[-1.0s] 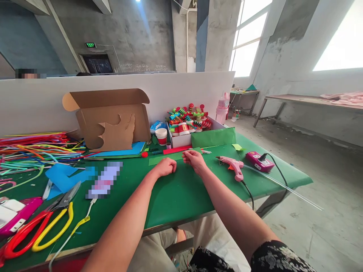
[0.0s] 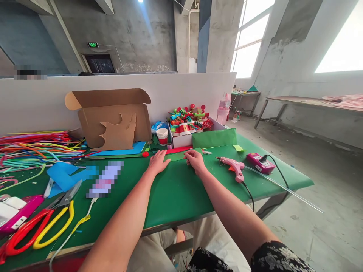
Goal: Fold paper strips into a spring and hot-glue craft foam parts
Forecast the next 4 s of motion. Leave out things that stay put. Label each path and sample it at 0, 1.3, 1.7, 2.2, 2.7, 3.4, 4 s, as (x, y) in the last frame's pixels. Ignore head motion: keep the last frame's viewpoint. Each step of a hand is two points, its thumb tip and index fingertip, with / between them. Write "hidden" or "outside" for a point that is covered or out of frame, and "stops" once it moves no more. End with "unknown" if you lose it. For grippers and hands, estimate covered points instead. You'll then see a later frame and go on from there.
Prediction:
long red paper strip: (178, 150) (187, 155) (190, 153) (175, 158) (176, 158) (175, 167) (166, 158)
left hand: (168, 158)/(167, 150) (178, 157)/(183, 159) (174, 150)/(175, 159) (179, 156)/(176, 161) (174, 150)/(176, 156) (178, 153)/(177, 159) (170, 149)/(168, 151)
right hand: (184, 153)/(185, 154) (186, 147)/(185, 152) (181, 153)/(180, 157) (174, 159)/(175, 165) (175, 157)/(174, 165) (175, 163)/(174, 167) (174, 166)/(174, 173)

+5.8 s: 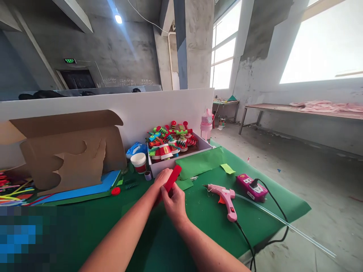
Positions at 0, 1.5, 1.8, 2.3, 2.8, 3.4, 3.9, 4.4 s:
long light green paper strip: hidden (146, 179) (139, 174) (147, 187) (164, 177) (145, 190) (141, 205) (166, 182)
short red paper piece: (172, 178) (121, 206) (115, 197) (127, 208) (126, 198) (121, 197) (114, 195) (108, 191)
right hand: (162, 187)/(164, 192) (157, 184)/(154, 184) (163, 178)/(162, 180) (135, 189)/(137, 186) (147, 186)/(151, 188) (125, 211)/(130, 222) (129, 207)/(129, 218) (152, 188)/(151, 188)

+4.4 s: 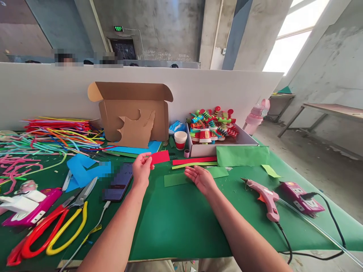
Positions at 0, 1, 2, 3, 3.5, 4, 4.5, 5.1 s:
short red paper piece: (159, 158) (190, 164) (192, 165) (189, 171) (190, 166) (190, 165) (194, 162) (194, 164)
small purple tube: (187, 153) (187, 153) (190, 164) (188, 169) (190, 166) (190, 164) (194, 162) (195, 165)
left hand: (154, 155)/(151, 153) (178, 157)/(178, 152) (188, 166)/(186, 160) (188, 165)/(189, 164) (190, 168)/(189, 164) (187, 164)/(187, 164) (189, 164)/(186, 156) (191, 166)/(191, 161)
right hand: (192, 167)/(193, 166) (190, 163)/(194, 164) (191, 161)/(190, 165) (190, 165)/(188, 165) (193, 161)/(189, 163) (188, 165)/(188, 163) (197, 160)/(198, 159) (194, 160)/(195, 162)

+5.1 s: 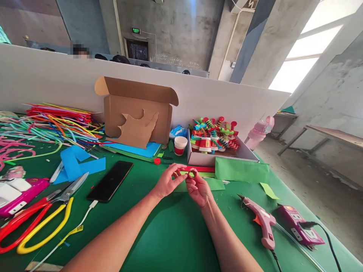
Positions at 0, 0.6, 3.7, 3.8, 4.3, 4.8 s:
short red paper piece: (191, 173) (183, 172) (169, 159) stops
small purple tube: (191, 175) (185, 172) hidden (194, 167) (185, 171) (179, 167)
short light green paper piece: (269, 190) (269, 190) (209, 181) (200, 185) (187, 185) (184, 185)
left hand: (188, 175)/(188, 170) (187, 175)/(184, 170) (190, 191)/(204, 196) (183, 194)/(197, 198) (180, 169)/(182, 163) (177, 171)/(177, 164)

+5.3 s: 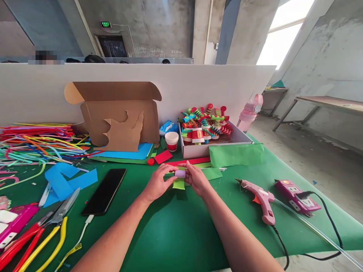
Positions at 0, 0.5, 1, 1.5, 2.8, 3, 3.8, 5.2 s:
short light green paper piece: (179, 183) (182, 173) (176, 172) (179, 166) (174, 169) (174, 170) (179, 173) (178, 172)
left hand: (176, 175)/(179, 171) (175, 179)/(179, 172) (175, 170)/(172, 173) (174, 170)/(174, 166) (174, 170)/(173, 167) (175, 172)/(175, 168) (173, 173)/(178, 157) (175, 172)/(178, 163)
right hand: (183, 161)/(178, 165) (180, 168)/(178, 166) (180, 164)/(175, 172) (177, 169)/(178, 164) (174, 172)/(175, 164) (174, 173)/(176, 159) (174, 176)/(176, 174) (176, 177)/(177, 175)

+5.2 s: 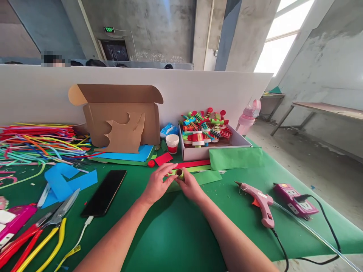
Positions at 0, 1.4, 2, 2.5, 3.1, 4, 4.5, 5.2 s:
small purple tube: (179, 172) (170, 172) (171, 171) (172, 173) (176, 170) (175, 166) hidden hidden
short light green paper piece: (178, 174) (172, 175) (170, 168) (171, 170) (176, 167) (174, 167) (175, 166) (176, 171)
left hand: (176, 174)/(178, 165) (170, 173)/(166, 170) (172, 175)/(167, 173) (173, 177)/(168, 175) (173, 170)/(169, 171) (169, 168)/(166, 170) (173, 171)/(171, 173) (176, 174)/(171, 177)
right hand: (176, 179)/(177, 177) (173, 177)/(173, 172) (172, 175)/(174, 175) (172, 176)/(174, 176) (177, 172)/(178, 174) (175, 173)/(181, 165) (181, 166)/(179, 170) (180, 167)/(179, 172)

